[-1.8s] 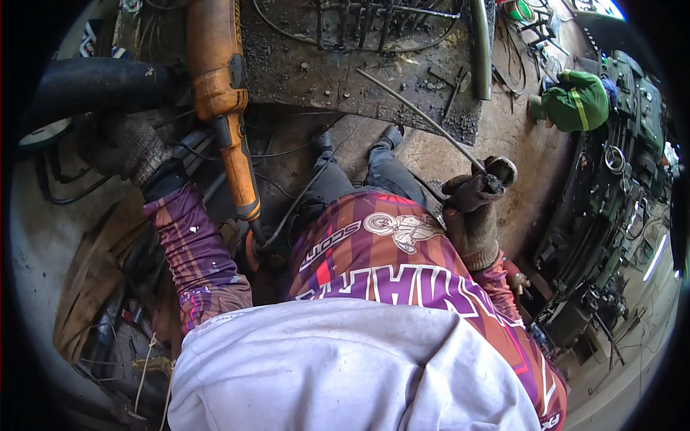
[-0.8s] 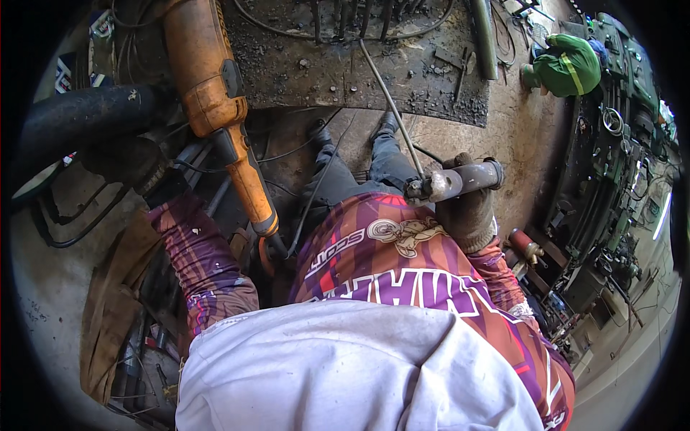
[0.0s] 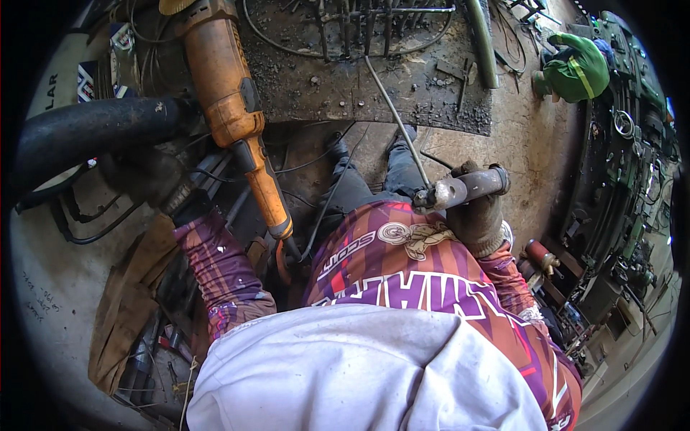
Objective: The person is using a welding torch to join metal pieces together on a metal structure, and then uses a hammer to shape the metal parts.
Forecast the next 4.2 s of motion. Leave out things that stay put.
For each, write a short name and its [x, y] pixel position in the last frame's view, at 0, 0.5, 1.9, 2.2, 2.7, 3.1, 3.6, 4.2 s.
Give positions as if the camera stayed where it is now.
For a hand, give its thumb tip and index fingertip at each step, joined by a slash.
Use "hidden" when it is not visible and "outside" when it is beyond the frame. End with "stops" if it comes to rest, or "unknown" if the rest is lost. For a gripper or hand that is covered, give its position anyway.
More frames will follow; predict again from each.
welding electrode holder: [466, 189] [497, 207] [500, 199] [500, 197] [502, 205] [497, 207] [474, 203] [463, 196]
thin metal filler rod: hidden hidden hidden [316, 122] [327, 79] [326, 82] stops
left hand: [129, 135]/[121, 133] [292, 45]/[294, 32] [207, 43]/[209, 26] [244, 167]/[250, 134] [295, 118]/[282, 104] [292, 123]/[281, 108] stops
right hand: [444, 192]/[446, 179] [465, 196]/[468, 179] [464, 198]/[480, 188] [460, 198]/[473, 187] [454, 204]/[467, 191] [451, 205]/[467, 188] [450, 198]/[446, 188] [441, 195]/[445, 179]

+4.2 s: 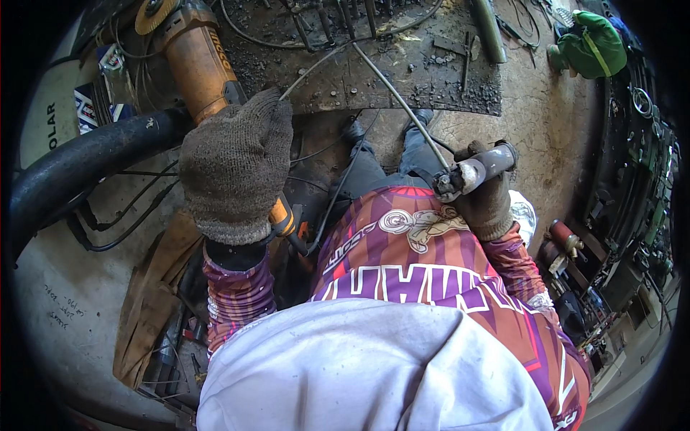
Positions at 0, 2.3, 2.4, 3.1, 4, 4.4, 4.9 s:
welding electrode holder: [474, 172] [480, 167] [480, 167] [475, 159] [493, 168] [477, 156] [473, 154]
left hand: [285, 112]/[272, 96] [283, 109]/[264, 107] [291, 109]/[273, 105] [280, 112]/[266, 101] [283, 106]/[269, 115] [285, 105]/[269, 97] [282, 109]/[266, 99]
right hand: [451, 172]/[455, 155] [443, 182]/[459, 162] [443, 184]/[460, 153] [449, 168]/[453, 150] [458, 170]/[459, 158] [454, 164]/[458, 140] [449, 162]/[453, 145]

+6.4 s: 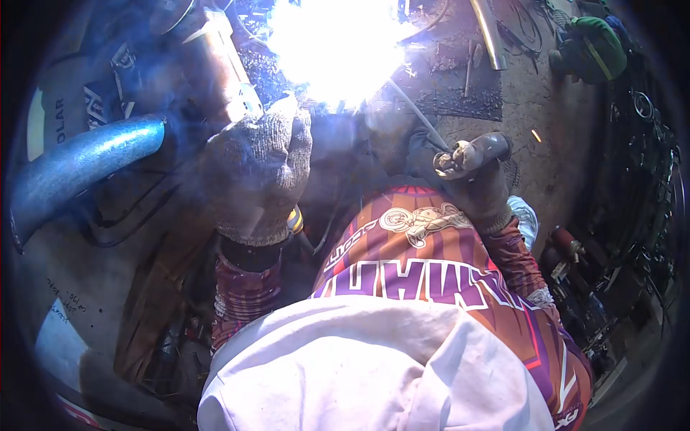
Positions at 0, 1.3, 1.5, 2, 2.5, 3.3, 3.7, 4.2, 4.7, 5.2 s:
welding electrode holder: [472, 155] [468, 160] [468, 160] [472, 167] [474, 161] [467, 157] [487, 172] [470, 154] [467, 151] [487, 173]
left hand: [304, 115]/[295, 108] [320, 137]/[305, 132] [320, 137]/[304, 133] [318, 141]/[304, 129] [322, 138]/[309, 130] [319, 140]/[305, 138] [319, 141]/[304, 129] stops
right hand: [441, 167]/[452, 151] [455, 166]/[453, 155] [454, 166]/[453, 154] [439, 181]/[451, 156] [453, 171]/[456, 156] [449, 169]/[452, 153] [453, 179]/[461, 167] [453, 166]/[455, 150] [446, 169]/[451, 149] [451, 174]/[457, 158]

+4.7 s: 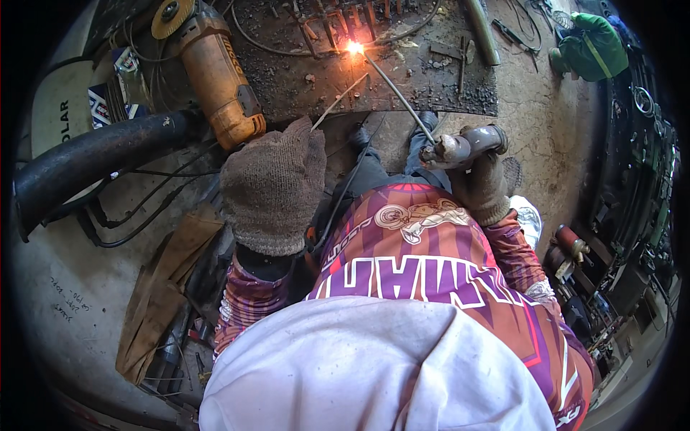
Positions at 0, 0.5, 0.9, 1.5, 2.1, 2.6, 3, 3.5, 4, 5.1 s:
welding electrode holder: [465, 145] [484, 166] [477, 153] [466, 145] [491, 163] [530, 156] [557, 126] [561, 74] [558, 69] [568, 126]
thin metal filler rod: [339, 99] [340, 100] [340, 99] [339, 100] [340, 98] [370, 87] [377, 71] [357, 61] [338, 75] [338, 75]
left hand: [318, 133]/[304, 127] [317, 135]/[303, 123] [318, 134]/[303, 125] [318, 135]/[303, 130] [316, 136]/[302, 125] [339, 120]/[326, 106] [351, 102]/[335, 90] [344, 91]/[321, 81] [293, 84]/[273, 76] outside
right hand: [445, 164]/[449, 144] [449, 168]/[454, 152] [450, 165]/[457, 147] [446, 163]/[448, 144] [463, 171]/[467, 149] [487, 165]/[502, 145] [518, 139]/[540, 112] [538, 96]/[545, 71] [538, 85]/[542, 68] [545, 130]/[552, 120]

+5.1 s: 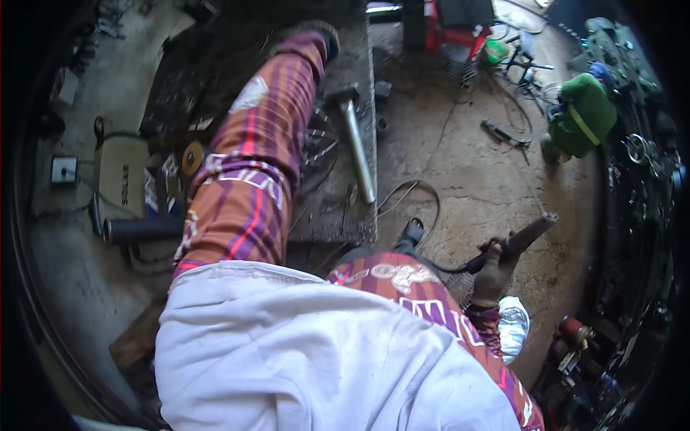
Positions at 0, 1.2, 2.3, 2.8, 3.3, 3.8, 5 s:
welding electrode holder: [525, 236] [482, 238] [485, 239] [487, 239] [488, 232] [488, 225] [488, 222]
slim metal chipping hammer: hidden [205, 229] [221, 229] [221, 232] [225, 234] [255, 242] [245, 212]
left hand: [326, 40]/[310, 32] [189, 227]/[187, 220] [194, 231]/[191, 226] [192, 236]/[188, 227] [202, 235]/[198, 229] [255, 252]/[235, 229] [241, 172]/[241, 151]
right hand: [496, 244]/[511, 232] [452, 251]/[469, 235] [455, 254]/[470, 238] [456, 255]/[472, 238] [457, 250]/[471, 234] [457, 245]/[472, 226] [460, 242]/[471, 223]

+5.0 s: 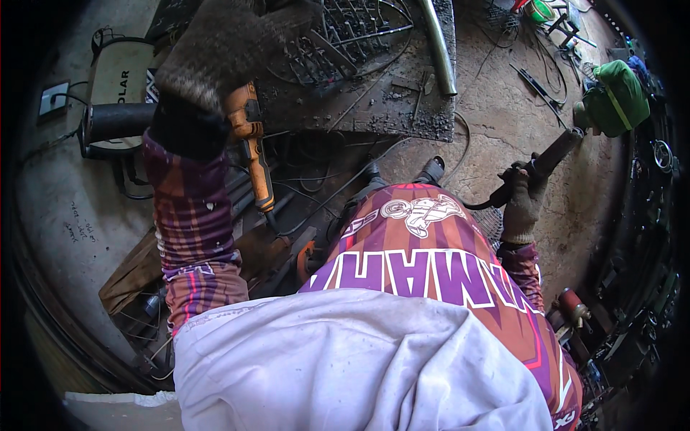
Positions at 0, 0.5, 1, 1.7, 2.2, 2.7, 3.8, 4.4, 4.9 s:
welding electrode holder: [551, 156] [551, 155] [573, 135] [608, 39] [580, 6] hidden hidden hidden hidden
slim metal chipping hammer: [321, 45] [313, 50] [183, 72] [243, 70] [215, 123] [229, 119] [213, 178] [213, 212] [216, 207]
left hand: [305, 17]/[303, 0] [292, 32]/[289, 15] [129, 118]/[141, 114] [231, 80]/[227, 81] [177, 137]/[180, 137] [193, 127]/[198, 129] [179, 180]/[185, 190] [182, 210]/[183, 217] [189, 206]/[185, 211]
right hand: [521, 172]/[532, 154] [523, 168]/[532, 154] [543, 145]/[552, 141] [614, 47]/[596, 36] [579, 14]/[568, 7] unknown

